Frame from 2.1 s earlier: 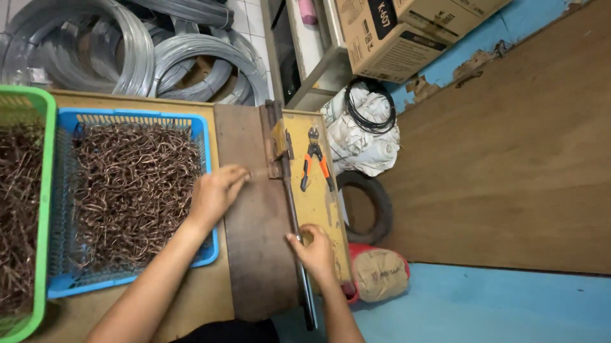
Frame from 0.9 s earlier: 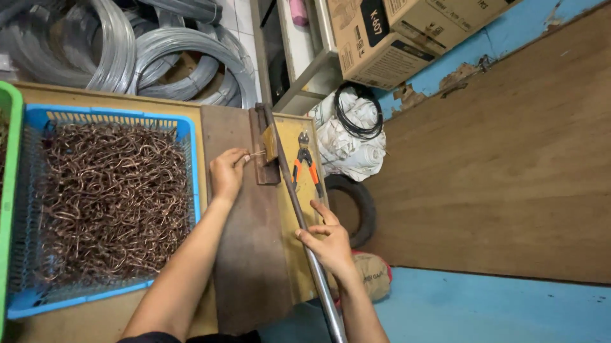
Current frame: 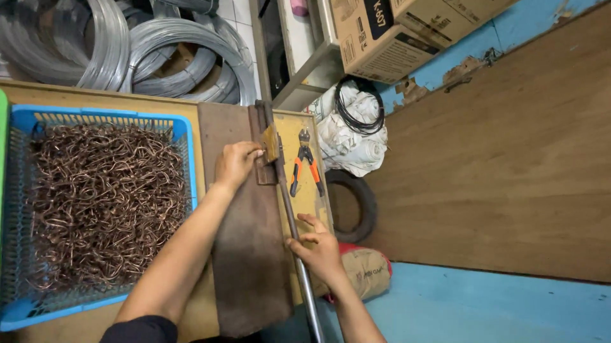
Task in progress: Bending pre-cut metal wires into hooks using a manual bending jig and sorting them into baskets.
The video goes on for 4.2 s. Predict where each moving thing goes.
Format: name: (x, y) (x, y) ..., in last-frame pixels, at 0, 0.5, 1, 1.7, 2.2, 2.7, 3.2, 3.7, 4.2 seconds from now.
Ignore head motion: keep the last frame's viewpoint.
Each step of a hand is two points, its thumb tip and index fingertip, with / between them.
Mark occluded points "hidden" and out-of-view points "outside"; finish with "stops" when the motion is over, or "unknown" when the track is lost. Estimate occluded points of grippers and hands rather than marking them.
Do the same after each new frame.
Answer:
long steel bending jig lever: (292, 224) (290, 223) (290, 218) (287, 216) (286, 210) (287, 213) (286, 215) (285, 213) (311, 200)
short copper wire piece: (265, 152) (267, 149) (269, 147) (268, 147) (268, 146) (268, 149) (268, 149) (265, 150) (273, 165)
left hand: (261, 152)/(261, 149) (261, 151)/(262, 146) (265, 148)/(267, 147) (268, 151)/(266, 149) (267, 144)/(266, 147) (266, 150)/(266, 150) (270, 150)/(271, 150) (266, 150)/(267, 146) (266, 164)/(266, 157)
right hand: (289, 240)/(297, 253) (287, 204)/(272, 215) (290, 182)/(282, 217) (284, 192)/(274, 221) (286, 187)/(276, 217) (286, 190)/(275, 220) (286, 190)/(274, 221) (282, 198)/(280, 212) (301, 174)/(299, 191)

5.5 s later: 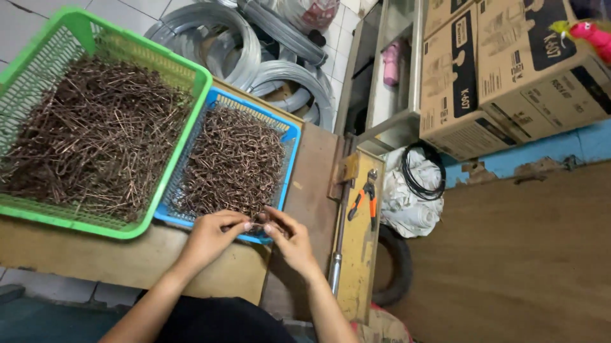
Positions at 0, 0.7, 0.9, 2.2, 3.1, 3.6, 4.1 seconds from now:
short copper wire piece: (257, 224) (243, 132) (239, 124) hidden hidden hidden hidden
short copper wire piece: hidden hidden hidden hidden (114, 132) (226, 161) (311, 187)
left hand: (248, 225)/(250, 223) (234, 133)/(234, 129) (231, 129)/(233, 127) (107, 133)/(111, 133) (106, 133)/(105, 131) (219, 159)/(221, 150) (300, 187)/(304, 184)
right hand: (262, 227)/(266, 206) (251, 133)/(257, 129) (242, 123)/(247, 120) (170, 144)/(181, 146) (147, 138)/(145, 135) (232, 163)/(237, 162) (324, 205)/(331, 201)

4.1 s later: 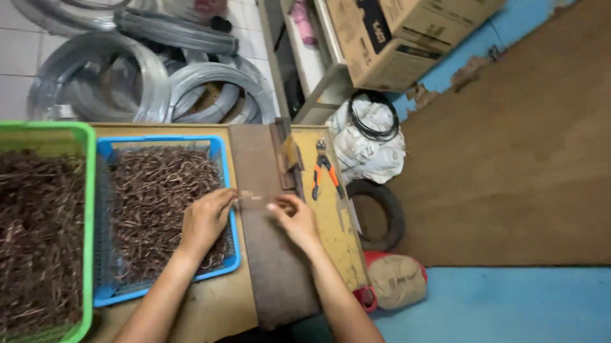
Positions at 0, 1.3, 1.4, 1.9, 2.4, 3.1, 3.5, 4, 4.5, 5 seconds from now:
long steel bending jig lever: (307, 224) (322, 207) (320, 207) (320, 208) (309, 215) (312, 218) (313, 217) (308, 214) stops
short copper wire piece: (248, 196) (273, 161) (272, 162) (277, 164) (284, 162) (284, 158) (286, 158) hidden hidden hidden
left hand: (236, 201)/(239, 196) (265, 161)/(262, 159) (266, 162)/(264, 162) (270, 166)/(270, 166) (281, 161)/(281, 161) (285, 158)/(285, 157) (288, 159)/(285, 158) (287, 157)/(283, 157) (285, 151)/(285, 153) (283, 149)/(285, 149)
right hand: (270, 207)/(277, 198) (318, 210)/(323, 210) (317, 211)/(322, 211) (316, 211)/(322, 211) (306, 223)/(311, 223) (313, 182)/(293, 214) (305, 186)/(300, 217) (303, 189)/(298, 218) stops

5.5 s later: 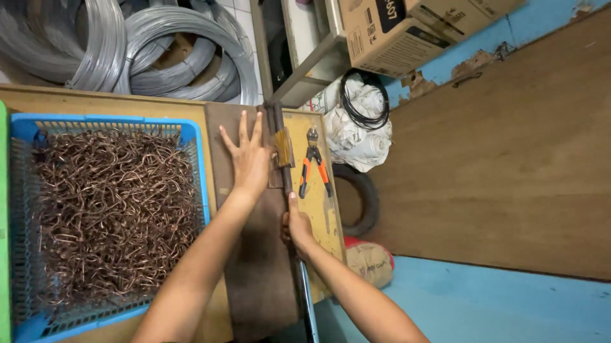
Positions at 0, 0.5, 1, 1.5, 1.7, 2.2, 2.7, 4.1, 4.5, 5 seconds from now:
long steel bending jig lever: (295, 225) (295, 230) (315, 212) (319, 210) (318, 212) (316, 214) (299, 229) (291, 229) stops
short copper wire piece: hidden (275, 158) (273, 167) (274, 168) (275, 168) (278, 172) (271, 199) hidden hidden hidden
left hand: (272, 153)/(274, 155) (270, 159)/(271, 161) (272, 171)/(272, 166) (272, 170)/(272, 165) (268, 167)/(268, 159) (269, 164)/(271, 158) (261, 204)/(264, 200) outside outside outside
right hand: (288, 194)/(281, 226) (286, 219)/(296, 224) (305, 201)/(317, 211) (309, 197)/(321, 207) (308, 200)/(317, 208) (307, 203)/(314, 209) (290, 218)/(303, 223) (11, 267)/(22, 255) outside outside

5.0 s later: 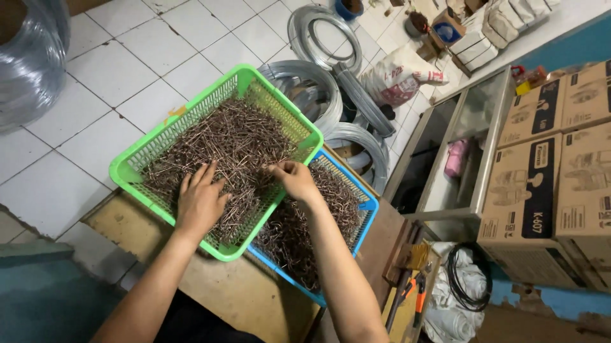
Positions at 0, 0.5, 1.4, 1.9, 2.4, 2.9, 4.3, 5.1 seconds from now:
long steel bending jig lever: (392, 313) (392, 313) (392, 313) (389, 323) (399, 333) (427, 332) (406, 339) (405, 330)
short copper wire piece: (265, 170) (270, 198) (376, 264) (411, 258) (399, 251) (396, 253) (407, 265) (406, 262)
left hand: (230, 195)/(225, 182) (268, 194)/(271, 194) (368, 262)/(375, 261) (397, 254)/(400, 253) (391, 248)/(394, 248) (388, 247)/(389, 249) (407, 262)/(408, 260) (405, 262)/(407, 259)
right hand: (271, 171)/(272, 174) (268, 206)/(271, 199) (386, 261)/(378, 267) (391, 321)/(393, 328) (397, 337)/outside (426, 341)/outside (406, 342)/(408, 342) (418, 327)/outside

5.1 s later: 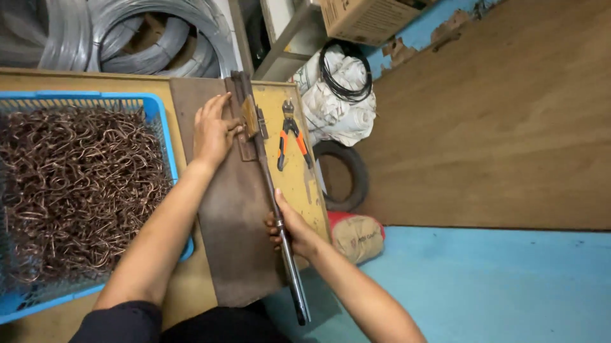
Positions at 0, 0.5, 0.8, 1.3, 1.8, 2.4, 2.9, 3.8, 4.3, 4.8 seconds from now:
long steel bending jig lever: (274, 198) (270, 193) (270, 194) (268, 187) (266, 188) (267, 190) (268, 195) (283, 180) (278, 192) (267, 200)
short copper wire piece: (243, 128) (243, 126) (244, 123) (244, 123) hidden hidden hidden (248, 138) (238, 155) (204, 174)
left hand: (241, 129)/(241, 123) (242, 127)/(242, 122) (242, 127)/(242, 124) (245, 119)/(245, 126) (247, 126)/(246, 123) (245, 124)/(244, 129) (247, 129)/(244, 126) (245, 140)/(245, 136) (227, 157)/(226, 154) (194, 176)/(192, 173)
right hand: (279, 188)/(270, 224) (272, 175)/(269, 214) (266, 182)/(262, 216) (265, 184)/(261, 219) (267, 182)/(264, 215) (267, 183)/(263, 216) (266, 190)/(268, 204) (278, 186)/(291, 186) (274, 198)/(284, 196) (264, 202)/(277, 202)

